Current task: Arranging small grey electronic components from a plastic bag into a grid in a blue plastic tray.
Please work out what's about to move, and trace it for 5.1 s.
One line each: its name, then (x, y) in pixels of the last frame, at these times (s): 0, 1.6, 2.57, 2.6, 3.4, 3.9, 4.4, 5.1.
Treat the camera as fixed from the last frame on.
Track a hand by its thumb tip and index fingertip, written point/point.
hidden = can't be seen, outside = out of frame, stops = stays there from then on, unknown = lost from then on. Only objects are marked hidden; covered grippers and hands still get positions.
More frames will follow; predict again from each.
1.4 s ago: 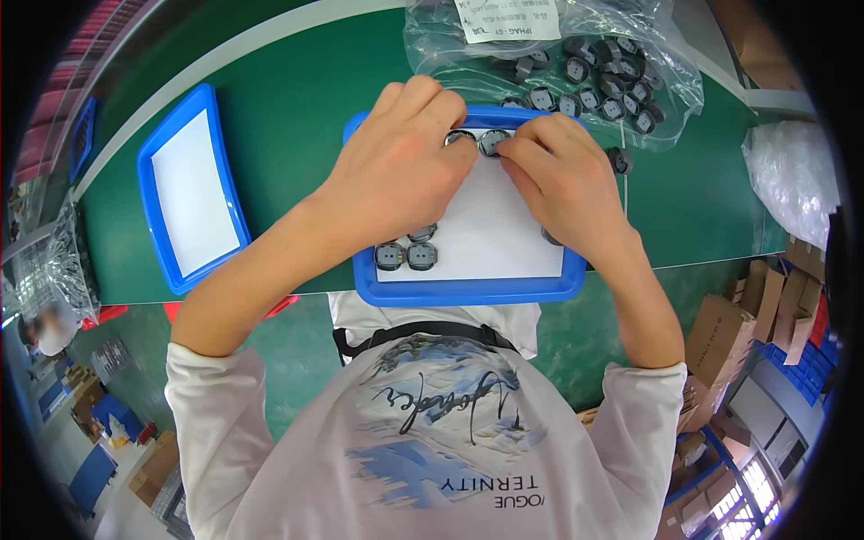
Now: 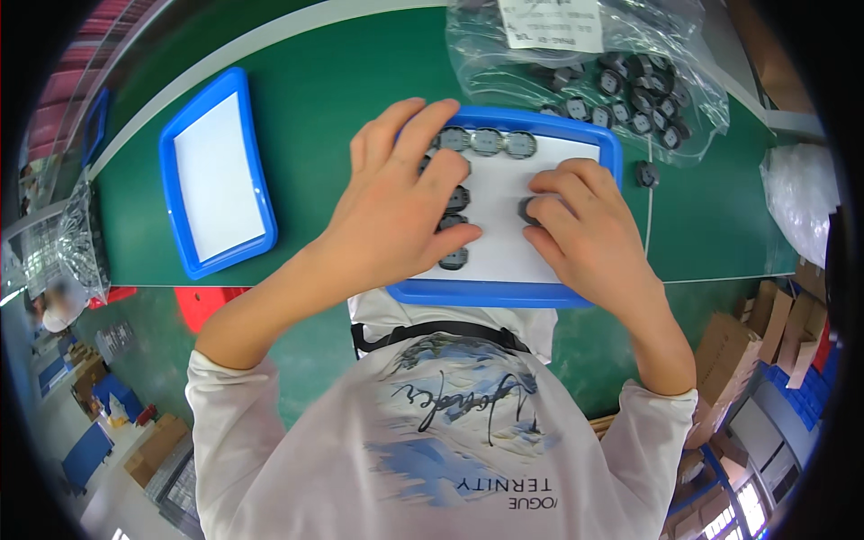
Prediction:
small grey component: (532, 211) (483, 169) stops
small grey component: (647, 174) (647, 174) (611, 194) (594, 193) (516, 173) stops
small grey component: hidden hidden hidden hidden hidden (437, 35) (358, 145) (487, 198)
small grey component: hidden hidden hidden hidden hidden (645, 87) (626, 197) (515, 201)
left hand: (458, 226)/(451, 177) (425, 211)/(417, 149) (405, 231)/(392, 162) (405, 230)/(391, 160) (536, 81)/(535, 69) (438, 48)/(431, 31) (357, 173)/(358, 156) (485, 212)/(480, 207)
right hand: (538, 232)/(535, 212) (530, 187)/(534, 166) (605, 215)/(617, 203) (588, 213)/(599, 201) (571, 100)/(584, 92) (643, 106)/(639, 81) (629, 220)/(634, 207) (537, 218)/(535, 204)

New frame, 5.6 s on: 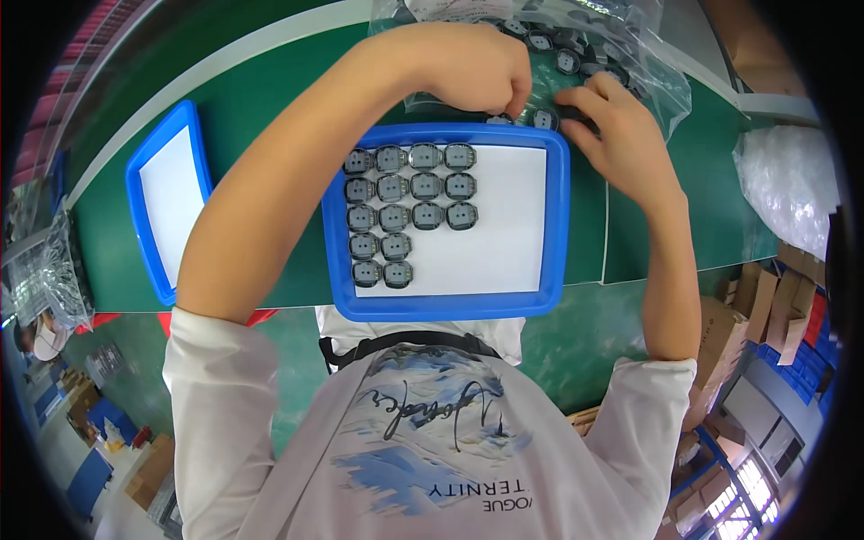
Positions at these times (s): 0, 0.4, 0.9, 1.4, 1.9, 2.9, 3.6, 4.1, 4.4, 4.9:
small grey component: hidden (553, 95) (544, 106) (575, 94) (464, 252) (459, 245) stops
left hand: (499, 110)/(503, 110) (482, 65)/(485, 64) (480, 97)/(471, 91) (491, 101)/(484, 89) (420, 287)/(428, 264) (474, 87)/(466, 69) (418, 296)/(435, 276) (419, 293)/(435, 270) stops
right hand: (573, 127)/(555, 103) (560, 113)/(555, 77) (554, 124)/(549, 112) (582, 121)/(579, 103) (487, 277)/(481, 269) (523, 63)/(517, 46) (523, 85)/(523, 60) (545, 69)/(541, 38) (569, 87)/(570, 47) (605, 119)/(612, 94)

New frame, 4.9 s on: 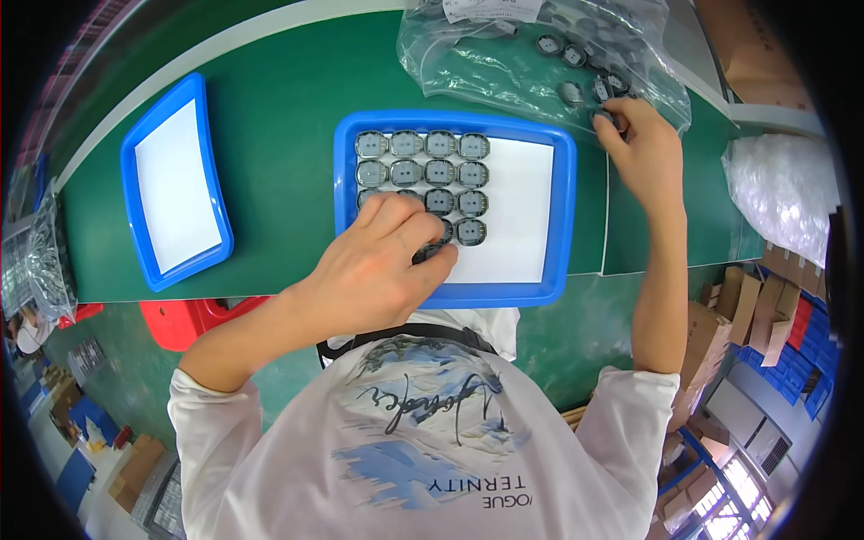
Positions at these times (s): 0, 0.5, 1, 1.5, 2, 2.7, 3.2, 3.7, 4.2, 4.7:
small grey component: (603, 119) (473, 259) stops
small grey component: hidden hidden hidden hidden (301, 123) (298, 127) (501, 157) (508, 153) stops
small grey component: hidden hidden hidden (592, 106) (585, 114) (587, 134) (543, 164) (535, 156) stops
left hand: (428, 276)/(446, 255) (428, 276)/(445, 259) (433, 282)/(451, 259) (533, 79)/(532, 55) (317, 122)/(291, 117) (297, 150)/(298, 137) (474, 182)/(481, 174) (494, 173)/(491, 168) (346, 169)/(350, 150) (360, 168)/(364, 156)
right hand: (605, 121)/(612, 98) (488, 277)/(477, 250) (480, 281)/(479, 267) (587, 119)/(597, 112) (583, 135)/(588, 124) (589, 152)/(590, 139) (548, 190)/(549, 178) (541, 178)/(543, 170) (596, 148)/(599, 131) (610, 128)/(613, 113)

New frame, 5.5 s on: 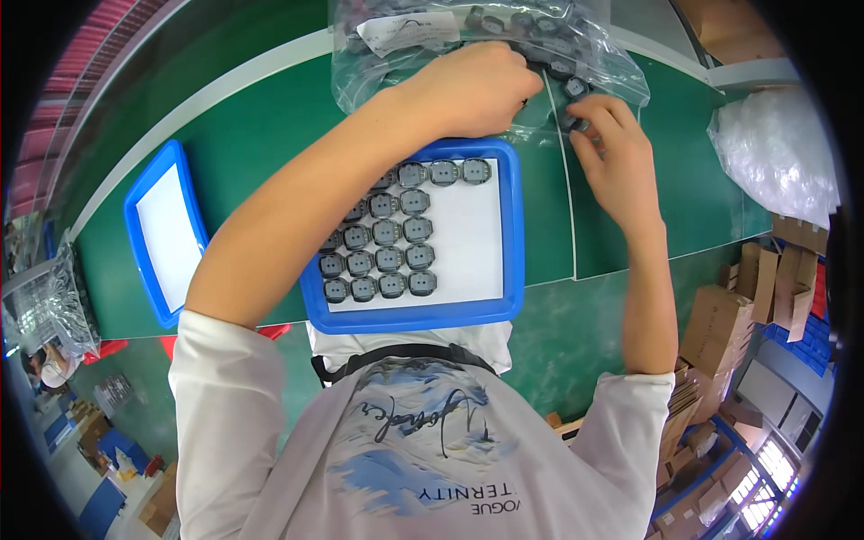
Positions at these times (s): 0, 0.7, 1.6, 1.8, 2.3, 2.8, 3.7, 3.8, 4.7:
small grey component: (521, 103) (455, 213) (450, 203) stops
small grey component: (576, 121) (550, 193) (481, 198) stops
small grey component: hidden hidden (576, 102) (558, 132) (553, 175) (482, 227) stops
left hand: (512, 103)/(516, 91) (447, 240)/(474, 218) (467, 191)/(485, 168) (520, 84)/(509, 75) (478, 165)/(491, 146) (445, 251)/(445, 237) (371, 66)/(369, 43) (370, 69)/(364, 43) (268, 191)/(265, 175)
right hand: (572, 136)/(569, 111) (556, 215)/(555, 198) (571, 111)/(575, 92) (555, 135)/(556, 113) (563, 196)/(564, 178) (498, 256)/(495, 245) (518, 51)/(522, 49) (513, 56)/(516, 52) (569, 214)/(568, 196)

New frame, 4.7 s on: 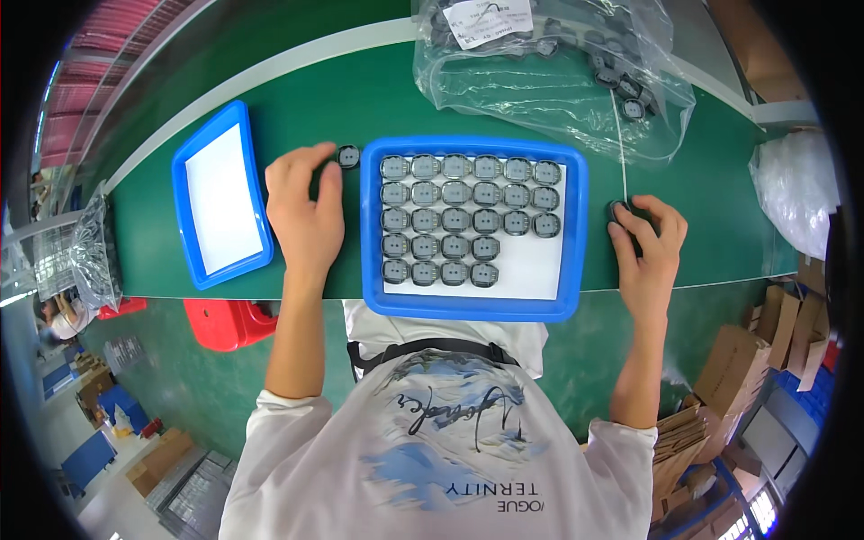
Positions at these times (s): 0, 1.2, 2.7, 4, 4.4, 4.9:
small grey component: (348, 157) (514, 247) stops
small grey component: (618, 211) (546, 249) stops
small grey component: hidden hidden (328, 170) (323, 169) (507, 276) (506, 266)
small grey component: hidden hidden (626, 212) (626, 211) (543, 279) (539, 274)
left hand: (330, 165)/(329, 149) (500, 269)/(514, 255) (343, 193)/(331, 188) (322, 182)/(316, 176) (477, 306)/(500, 278) (497, 289)/(521, 268)
right hand: (619, 227)/(620, 209) (557, 275)/(553, 265) (634, 229)/(633, 210) (632, 228)/(631, 211) (565, 298)/(565, 289) (554, 297)/(556, 291)

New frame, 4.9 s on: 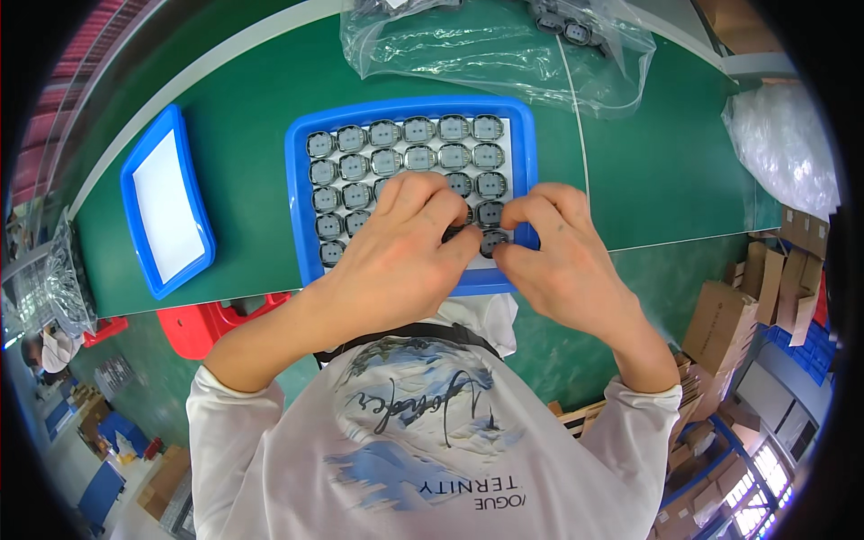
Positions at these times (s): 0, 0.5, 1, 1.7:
blue plastic tray with components: (414, 198) (414, 198) (398, 198) (208, 27)
small grey component: (385, 132) (385, 132) (365, 132) (196, 10)
small grey component: (419, 130) (419, 130) (401, 128) outside
small grey component: (386, 162) (386, 162) (371, 162) (195, 19)
small grey component: (420, 158) (420, 158) (405, 156) (209, 7)
small grey component: (382, 191) (378, 191) (373, 191) (194, 29)
small grey component: (414, 188) (409, 187) (404, 186) (206, 18)
small grey component: hidden hidden (394, 224) (208, 42)
small grey component: hidden hidden (431, 221) (224, 30)
small grey component: hidden hidden (395, 254) (205, 56)
small grey component: hidden hidden (429, 251) (231, 45)
small grey component: (452, 128) (452, 128) (432, 121) outside
small grey component: (487, 128) (487, 128) (468, 120) outside
small grey component: (454, 157) (454, 157) (436, 152) outside
small grey component: (489, 155) (489, 155) (472, 150) outside
small grey component: (456, 184) (456, 184) (440, 182) (227, 7)
small grey component: (490, 185) (490, 185) (473, 180) outside
small grey component: (462, 215) (462, 215) (445, 213) (230, 18)
small grey component: (491, 213) (491, 213) (477, 209) (249, 7)
small grey component: (456, 238) (455, 245) (450, 246) (237, 32)
small grey component: (494, 243) (490, 247) (483, 241) (257, 21)
left hand: (449, 264)/(472, 239) (446, 269)/(471, 249) (236, 227)/(262, 172) (142, 46)/(157, 43)
right hand: (514, 267)/(515, 260) (518, 265)/(514, 245) (532, 237)/(536, 178) (273, 2)/outside

